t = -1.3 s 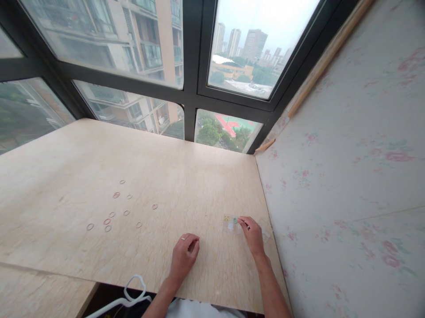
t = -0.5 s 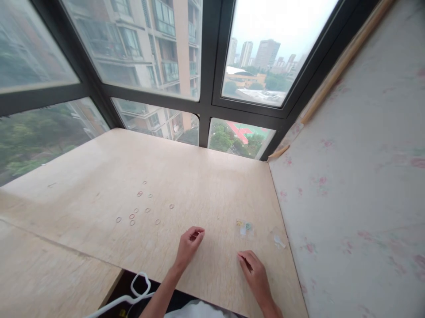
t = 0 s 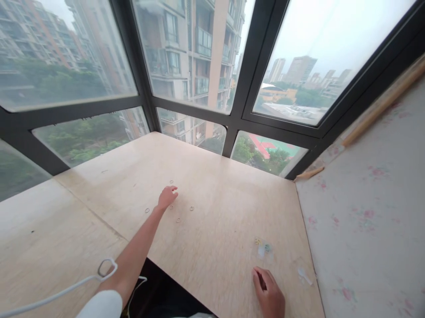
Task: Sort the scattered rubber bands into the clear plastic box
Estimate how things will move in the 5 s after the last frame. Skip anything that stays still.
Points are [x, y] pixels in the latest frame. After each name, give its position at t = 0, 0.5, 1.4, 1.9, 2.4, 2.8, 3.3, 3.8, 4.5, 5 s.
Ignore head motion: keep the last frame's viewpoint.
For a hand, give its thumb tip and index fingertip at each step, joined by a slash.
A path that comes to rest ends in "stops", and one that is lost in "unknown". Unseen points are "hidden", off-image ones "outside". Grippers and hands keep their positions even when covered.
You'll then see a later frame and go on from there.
pale green rubber band: hidden hidden [195, 200] [238, 219] [268, 243] hidden hidden hidden hidden hidden
left hand: [176, 193]/[177, 189] [173, 195]/[173, 197] [196, 197]/[195, 198] [237, 217]/[236, 216] [262, 239]/[266, 245] [267, 242]/[273, 248] [266, 239]/[270, 238] [232, 236]/[232, 238] [224, 255]/[224, 256] [223, 255]/[220, 257]
right hand: [256, 274]/[254, 271] [255, 273]/[254, 270] [256, 272]/[253, 271] [257, 272]/[253, 272] [259, 271]/[254, 270] [261, 272]/[255, 269] [262, 272]/[255, 268] [259, 272]/[254, 272] [196, 217]/[195, 213] [192, 210]/[191, 212]

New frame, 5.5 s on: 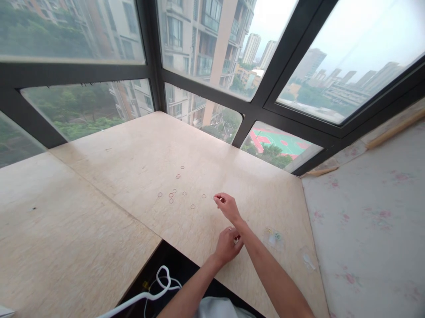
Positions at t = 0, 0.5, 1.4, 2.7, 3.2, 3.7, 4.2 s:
green rubber band: [214, 199] [272, 234] hidden hidden hidden hidden hidden
yellow rubber band: [204, 196] [204, 196] [204, 196] [241, 211] [269, 232] [270, 231] hidden
left hand: [240, 238]/[241, 243] [242, 236]/[243, 239] [232, 223]/[233, 223] [244, 211]/[241, 211] [268, 234]/[271, 236] [269, 234]/[271, 234] [244, 233]/[247, 234]
right hand: [216, 197]/[213, 199] [273, 232]/[269, 233] [258, 249]/[254, 247] [261, 246]/[256, 244] stops

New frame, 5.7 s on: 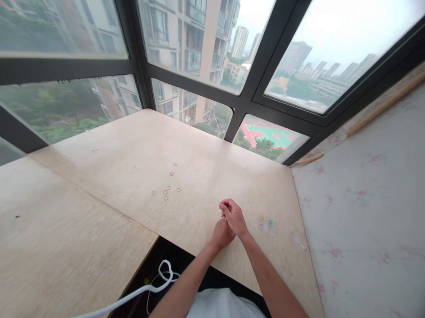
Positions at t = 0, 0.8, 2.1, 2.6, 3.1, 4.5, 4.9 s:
yellow rubber band: [220, 206] [272, 225] hidden hidden hidden hidden hidden
tan rubber band: [179, 189] [179, 189] [180, 191] [208, 192] [264, 221] hidden hidden
right hand: [218, 204]/[217, 206] [274, 225]/[271, 224] [257, 243]/[255, 243] [258, 242]/[254, 242] [260, 242]/[255, 240] [193, 191]/[190, 188] [172, 190]/[169, 188]

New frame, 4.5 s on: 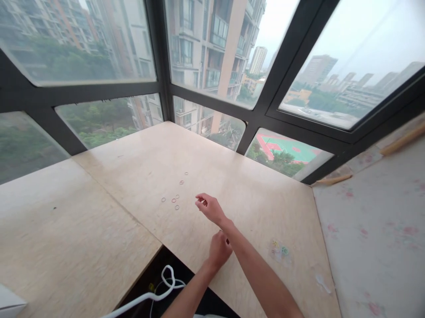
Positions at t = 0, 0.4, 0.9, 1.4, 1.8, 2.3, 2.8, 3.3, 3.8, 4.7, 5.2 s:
tan rubber band: [177, 196] [177, 194] [185, 199] [208, 202] [255, 237] [281, 250] [283, 248] [282, 246] [278, 244] hidden hidden
left hand: [228, 239]/[231, 242] [232, 239]/[231, 242] [233, 240]/[232, 247] [229, 242]/[231, 245] [233, 239]/[236, 239] [234, 238]/[237, 238] [234, 236]/[236, 236] [234, 235]/[236, 235] [233, 236]/[236, 235] [227, 232]/[229, 231] [175, 207]/[176, 201]
right hand: [198, 203]/[195, 199] [179, 199]/[176, 197] [186, 200]/[186, 199] [210, 204]/[207, 204] [259, 238]/[254, 237] [291, 253]/[283, 251] [289, 250]/[282, 250] [288, 250]/[280, 247] [283, 249]/[276, 247] [264, 277]/[258, 274] [263, 277]/[260, 273]

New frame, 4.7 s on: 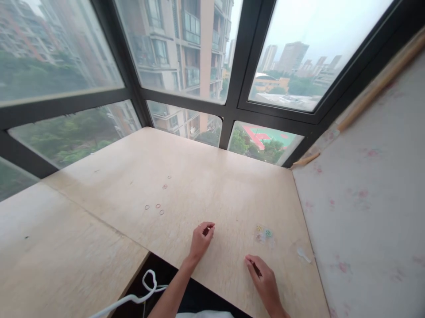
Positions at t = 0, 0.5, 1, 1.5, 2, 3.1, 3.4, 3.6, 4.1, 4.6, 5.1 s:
red rubber band: [158, 206] [158, 206] [158, 207] [158, 207] [177, 207] [267, 241] [267, 240] [267, 239] [268, 237] [265, 237] [262, 237]
left hand: [212, 228]/[214, 226] [158, 213]/[159, 207] [157, 207]/[158, 202] [157, 208]/[159, 206] [177, 206]/[174, 202] [268, 240]/[265, 236] [266, 238]/[267, 239] [263, 239]/[269, 239] [269, 237]/[271, 232] [267, 235]/[271, 229] [228, 232]/[228, 231]
right hand: [249, 262]/[245, 261] [248, 262]/[247, 259] [248, 262]/[247, 259] [248, 263]/[246, 260] [249, 263]/[246, 261] [268, 297]/[262, 296] [268, 296]/[262, 296] [268, 295]/[262, 295] [268, 293]/[262, 292] [269, 292]/[262, 290] [262, 282]/[256, 280]

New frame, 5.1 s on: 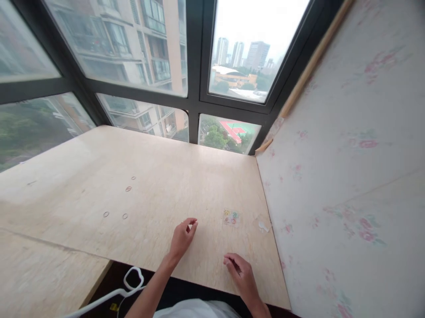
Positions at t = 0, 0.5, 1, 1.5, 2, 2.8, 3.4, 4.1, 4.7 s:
red rubber band: [129, 188] [129, 188] [129, 188] [129, 190] [135, 191] [179, 204] [235, 223] [234, 219] [232, 220]
left hand: [196, 223]/[197, 222] [176, 236]/[181, 235] [175, 241]/[178, 243] [173, 242]/[173, 247] [175, 240]/[179, 240] [176, 236]/[181, 236] [179, 233]/[181, 233] stops
right hand: [226, 259]/[223, 259] [158, 214]/[157, 216] [131, 193]/[130, 188] [129, 192]/[132, 190] [136, 197]/[138, 194] [181, 202]/[185, 202] [239, 217]/[238, 219] [237, 216]/[234, 219] [240, 220]/[236, 218]

